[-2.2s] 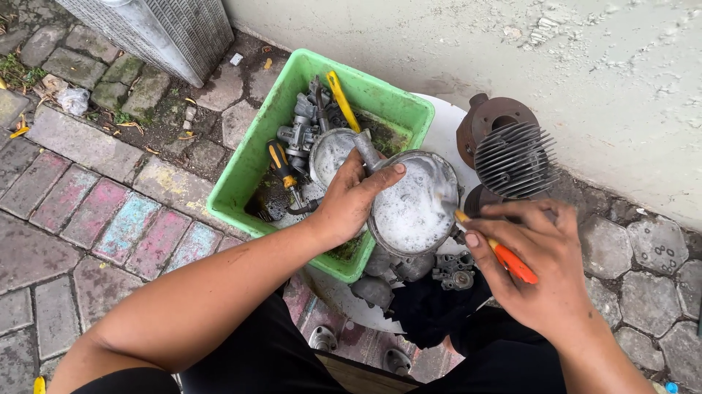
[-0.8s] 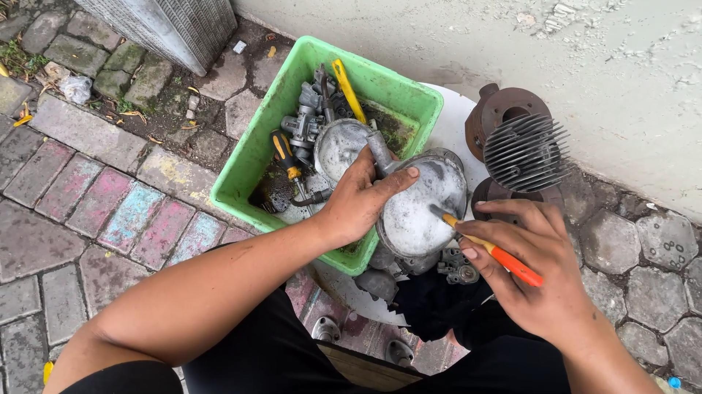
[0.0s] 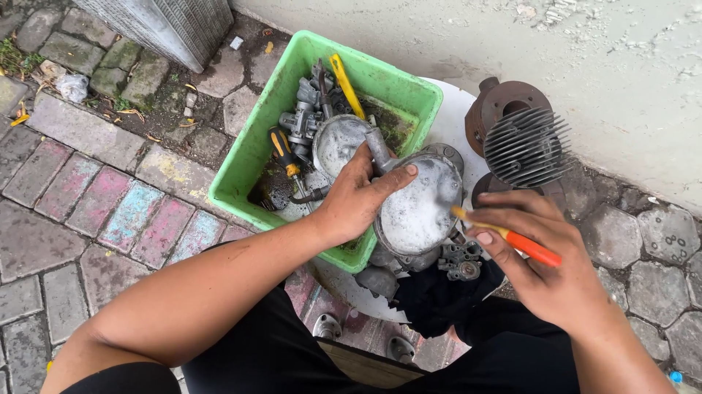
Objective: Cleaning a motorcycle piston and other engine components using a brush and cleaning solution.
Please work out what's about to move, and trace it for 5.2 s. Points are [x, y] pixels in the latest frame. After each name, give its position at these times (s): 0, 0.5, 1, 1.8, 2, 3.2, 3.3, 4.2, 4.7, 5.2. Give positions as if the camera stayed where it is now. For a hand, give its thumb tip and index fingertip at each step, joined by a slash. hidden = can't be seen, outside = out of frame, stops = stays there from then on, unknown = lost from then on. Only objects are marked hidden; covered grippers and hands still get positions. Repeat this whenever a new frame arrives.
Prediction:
small brush with orange handle: [500, 232] [503, 222] [504, 239] [481, 245] [480, 245] [493, 230] [484, 247] [489, 225] [461, 248] [462, 250]
left hand: [409, 164]/[395, 151] [412, 168]/[404, 155] [414, 172]/[405, 163] [418, 170]/[406, 158] [415, 167]/[405, 151] [420, 173]/[406, 164] [419, 171]/[407, 162] [419, 172]/[409, 161] [414, 169]/[405, 163] [413, 163]/[403, 159]
right hand: [478, 237]/[468, 222] [488, 233]/[477, 213] [481, 240]/[476, 229] [464, 249]/[457, 236] [458, 252]/[452, 238] [475, 233]/[469, 221] [468, 243]/[459, 230] [462, 234]/[460, 223] [450, 250]/[438, 232] [450, 247]/[441, 222]

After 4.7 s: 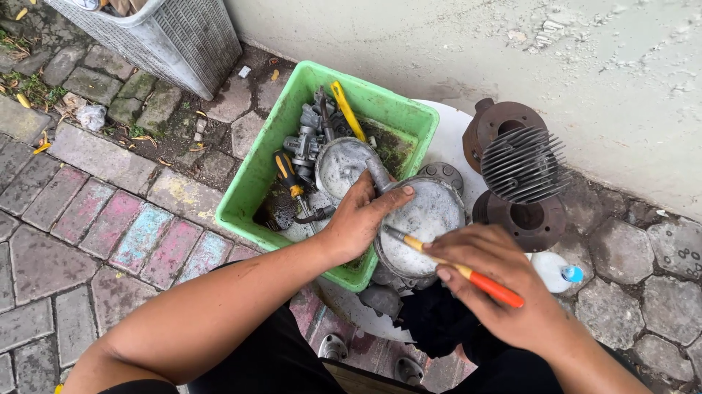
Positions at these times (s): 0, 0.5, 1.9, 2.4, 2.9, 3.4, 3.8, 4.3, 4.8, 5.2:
round foamy metal engine cover with pipe stub: [419, 227] [422, 222] [418, 207] [433, 176] [404, 301] [381, 315] [377, 301] [391, 285] [380, 286] [379, 280]
small brush with orange handle: [453, 265] [454, 268] [481, 255] [490, 226] [480, 313] [462, 345] [409, 357] [411, 285] [394, 305] [411, 325]
left hand: [407, 190]/[400, 183] [406, 184]/[398, 180] [404, 173]/[392, 167] [409, 161]/[391, 145] [358, 322]/[333, 273] [335, 309]/[335, 299] [343, 281]/[344, 268] [353, 270]/[346, 254] [345, 269]/[335, 243] [343, 262]/[345, 241]
right hand: [442, 268]/[430, 250] [443, 265]/[433, 240] [463, 258]/[457, 243] [474, 228]/[479, 217] [459, 322]/[460, 315] [438, 352]/[441, 348] [389, 367]/[386, 360] [392, 303]/[386, 293] [382, 328]/[369, 314] [392, 325]/[390, 317]

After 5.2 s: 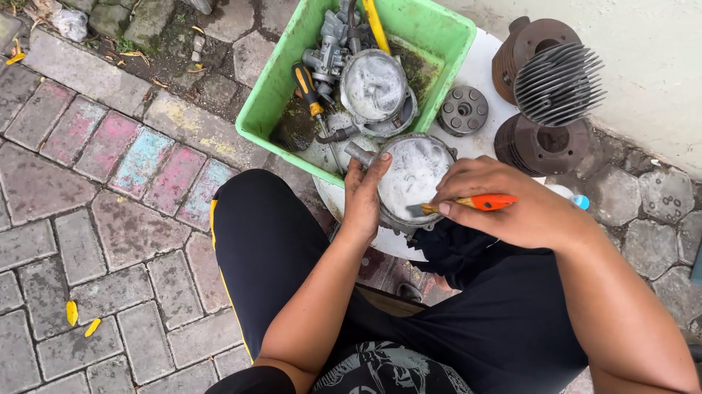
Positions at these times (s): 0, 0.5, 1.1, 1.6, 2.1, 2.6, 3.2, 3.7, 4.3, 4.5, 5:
round foamy metal engine cover with pipe stub: [416, 180] [408, 178] [403, 186] [402, 188] [401, 188] [403, 185] [406, 185] stops
small brush with orange handle: [461, 205] [452, 208] [443, 189] [442, 200] [449, 191] [461, 197] [441, 203] [452, 194] [462, 188] [456, 207] [457, 213]
left hand: [384, 158]/[381, 144] [379, 148]/[372, 149] [371, 156]/[364, 154] [374, 164]/[364, 163] [377, 164]/[368, 163] [377, 166]/[365, 165] [376, 166]/[366, 167] stops
right hand: [443, 203]/[438, 200] [438, 205]/[441, 205] [425, 203]/[430, 200] [425, 212]/[424, 211] [428, 208]/[427, 203] [445, 196]/[443, 195] [422, 213]/[422, 206] [433, 204]/[435, 197] [446, 196]/[446, 187] [442, 211]/[435, 204] [441, 215]/[436, 219]

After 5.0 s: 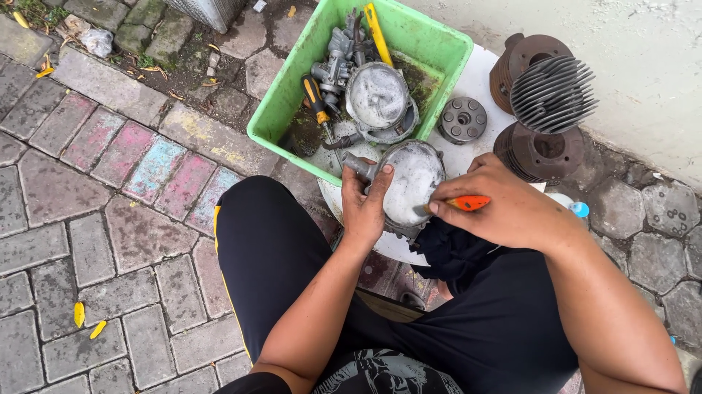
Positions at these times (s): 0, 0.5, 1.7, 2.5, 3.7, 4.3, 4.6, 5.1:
round foamy metal engine cover with pipe stub: [411, 184] [408, 184] [417, 191] [452, 222] [440, 196] [431, 185] stops
small brush with orange handle: [453, 205] [456, 205] [456, 177] [502, 263] [500, 214] [470, 205] [469, 212] [465, 228]
left hand: [388, 168]/[374, 166] [387, 167]/[372, 165] [383, 167]/[378, 171] [428, 191]/[428, 174] [422, 168]/[416, 160] [421, 154]/[418, 146] stops
right hand: [438, 207]/[434, 211] [436, 205]/[439, 206] [441, 176]/[442, 176] [477, 258]/[485, 247] [486, 212]/[495, 208] [453, 218]/[458, 205] [462, 210]/[462, 204] [454, 231]/[453, 219]

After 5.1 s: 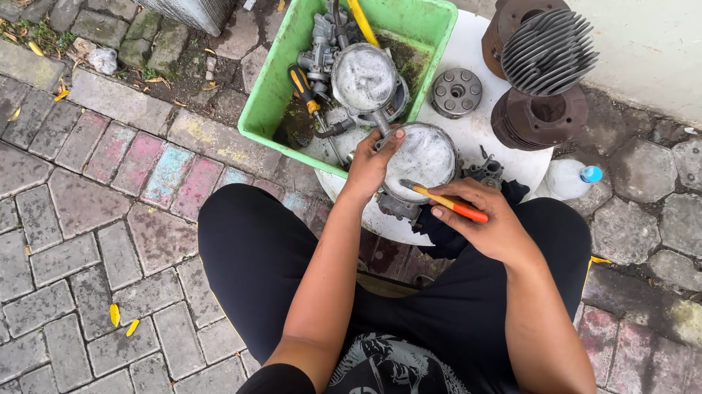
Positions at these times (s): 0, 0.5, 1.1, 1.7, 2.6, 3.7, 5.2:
small brush with orange handle: [443, 201] [476, 169] [471, 170] [451, 189] [449, 179] [449, 185] [472, 170]
right hand: [433, 205]/[431, 194] [459, 175]/[462, 170] [457, 171]/[454, 168] [444, 181]/[446, 179] [437, 180]/[438, 180] [443, 177]/[444, 179] [460, 168]/[461, 169]

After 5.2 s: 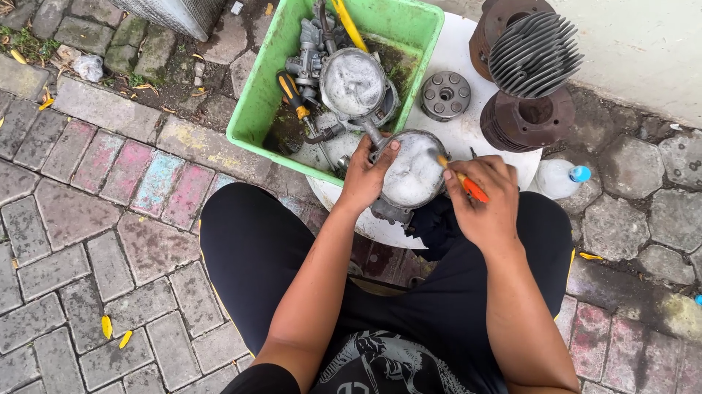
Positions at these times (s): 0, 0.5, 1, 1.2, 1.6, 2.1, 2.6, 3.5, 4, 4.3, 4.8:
small brush with orange handle: [460, 176] [452, 191] [436, 199] [437, 195] [455, 179] [437, 196] [437, 189] [439, 206] [442, 198] [443, 190] [456, 188]
right hand: [448, 175]/[450, 176] [440, 182]/[443, 183] [426, 193]/[426, 190] [428, 189]/[428, 187] [437, 180]/[439, 174] [421, 193]/[421, 189] [422, 186]/[418, 178] [429, 198]/[428, 204] [432, 193]/[424, 190] [430, 192]/[424, 189] [438, 186]/[436, 184]

